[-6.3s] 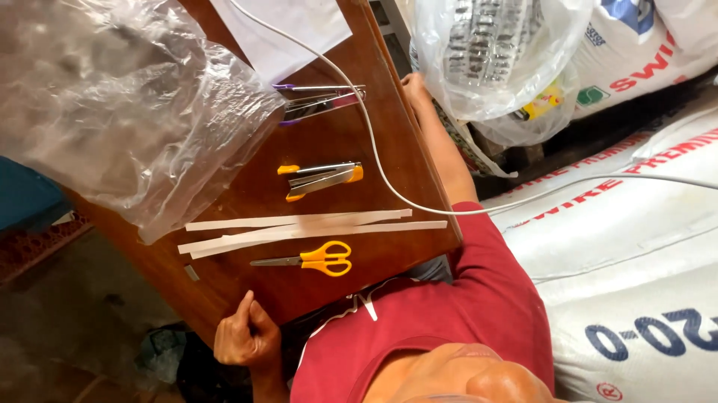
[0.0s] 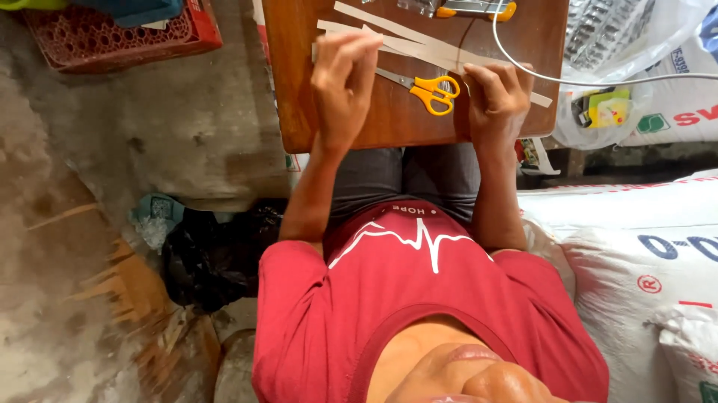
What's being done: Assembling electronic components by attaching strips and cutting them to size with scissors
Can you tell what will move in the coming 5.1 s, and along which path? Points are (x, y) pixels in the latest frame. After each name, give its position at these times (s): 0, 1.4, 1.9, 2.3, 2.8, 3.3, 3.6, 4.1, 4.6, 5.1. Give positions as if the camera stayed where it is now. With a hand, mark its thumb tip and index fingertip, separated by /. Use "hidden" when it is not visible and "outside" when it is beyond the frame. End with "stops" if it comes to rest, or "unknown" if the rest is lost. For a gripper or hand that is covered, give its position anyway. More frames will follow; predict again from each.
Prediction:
long white paper strip: (454, 65) (454, 65) (454, 65) (454, 65) (426, 48) (415, 4) outside outside outside outside
small clear packet of dark pieces: hidden hidden (464, 21) (431, 53) (424, 70) (437, 81) (424, 45) outside outside (407, 1)
right hand: (470, 68)/(469, 65) (441, 18)/(438, 18) (483, 22)/(485, 27) (443, 39)/(452, 45) (434, 60)/(438, 67) (448, 72)/(454, 75) outside outside outside outside

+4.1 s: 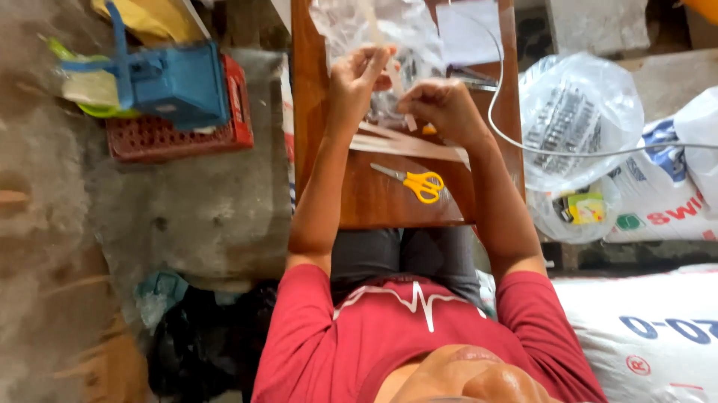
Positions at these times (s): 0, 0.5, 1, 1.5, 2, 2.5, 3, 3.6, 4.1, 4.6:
long white paper strip: (379, 39) (375, 86) (377, 95) (388, 94) (388, 96) (392, 94) stops
small clear packet of dark pieces: (389, 105) (412, 95) (397, 121) (400, 123) (403, 120) (404, 124) stops
left hand: (384, 53)/(394, 51) (387, 75)/(389, 67) (391, 84)/(385, 101) (398, 107)/(396, 108) (399, 100)/(397, 104) (401, 105)/(397, 105) (395, 114)/(399, 120) (397, 109)/(401, 112) stops
right hand: (398, 108)/(401, 112) (423, 82)/(425, 82) (400, 111)/(404, 113) (403, 115)/(409, 116) (414, 106)/(414, 111) (410, 113)/(414, 114) (410, 113)/(416, 117) (428, 107)/(425, 106) (423, 108)/(420, 109) (417, 108)/(419, 114)

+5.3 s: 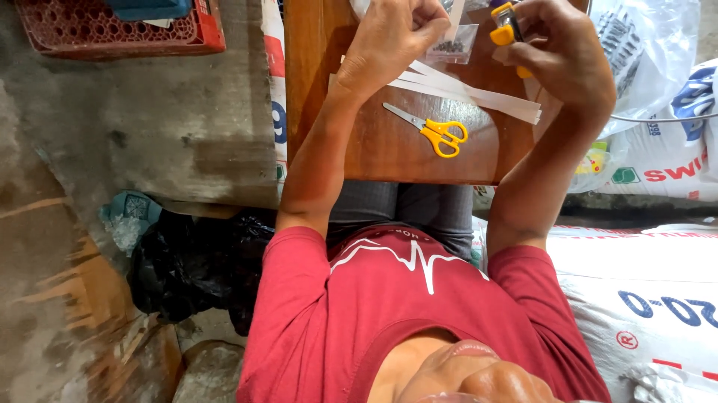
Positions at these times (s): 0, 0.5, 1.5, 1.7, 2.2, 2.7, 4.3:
long white paper strip: (457, 11) (481, 1) outside outside outside outside hidden
yellow stapler: (509, 36) (510, 38) (495, 45) (496, 38) (499, 37) (512, 37) (492, 96)
small clear packet of dark pieces: (450, 46) (461, 50) hidden hidden hidden hidden (452, 18)
left hand: (438, 26)/(441, 36) (457, 26)/(456, 29) (469, 33)/(489, 7) (475, 27)/(494, 2) (474, 27)/outside (486, 50)/(496, 11) outside
right hand: (499, 57)/(509, 20) (489, 62)/(499, 20) (468, 65)/(491, 39) (466, 61)/(493, 34) (473, 51)/(496, 30) (484, 52)/(501, 28) (483, 8)/(485, 4)

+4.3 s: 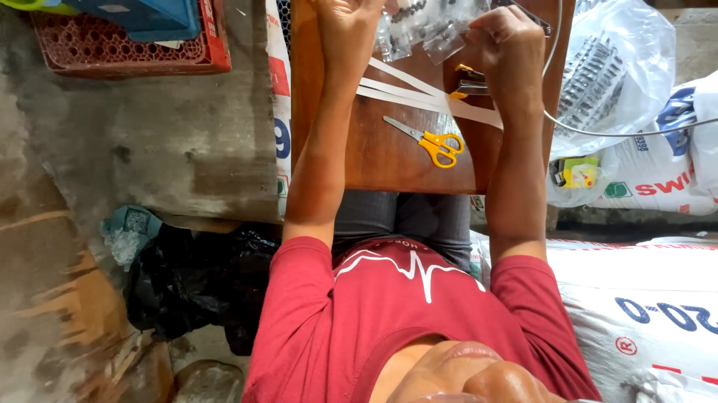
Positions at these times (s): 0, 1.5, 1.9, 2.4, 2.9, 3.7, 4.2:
small clear packet of dark pieces: (445, 41) hidden (463, 43) (475, 70) (482, 60) (470, 57) (467, 55)
left hand: outside outside outside (450, 55)/(474, 53) (468, 50)/(467, 35) (470, 44)/(465, 35) (465, 41)/(459, 26)
right hand: (473, 32)/(475, 29) (448, 50)/(443, 48) (480, 41)/(463, 33) (487, 54)/(503, 13) (528, 46)/(499, 34) (474, 43)/(480, 37) (477, 36)/(473, 35)

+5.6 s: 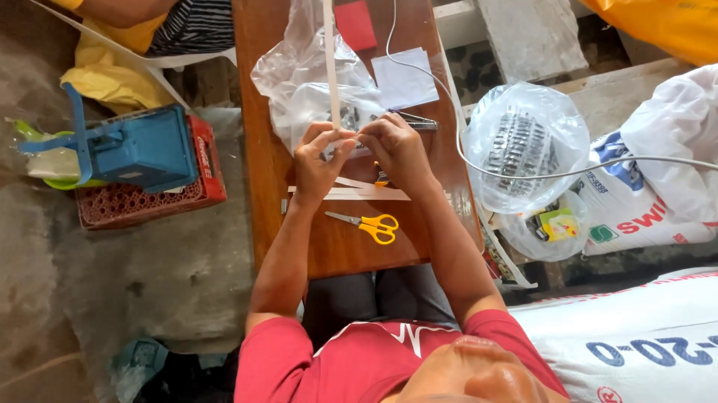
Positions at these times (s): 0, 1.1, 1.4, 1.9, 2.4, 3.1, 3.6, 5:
long white paper strip: (331, 56) (223, 136) (242, 141) (300, 161) (319, 175) (327, 172) (333, 170) (301, 142)
small clear packet of dark pieces: (355, 146) (341, 163) (303, 198) (317, 198) (320, 207) (330, 206) (334, 202) (323, 191)
left hand: (353, 141)/(352, 135) (274, 199)/(275, 189) (274, 184)/(248, 166) (304, 182)/(303, 174) (295, 184)/(315, 178) (325, 201)/(317, 178) (326, 204)/(331, 195) (312, 195)/(314, 188)
right hand: (361, 135)/(361, 135) (353, 148)/(358, 151) (307, 183)/(315, 182) (324, 185)/(323, 183) (326, 189)/(329, 190) (328, 192)/(329, 191) (333, 188)/(335, 191) (371, 189)/(363, 165)

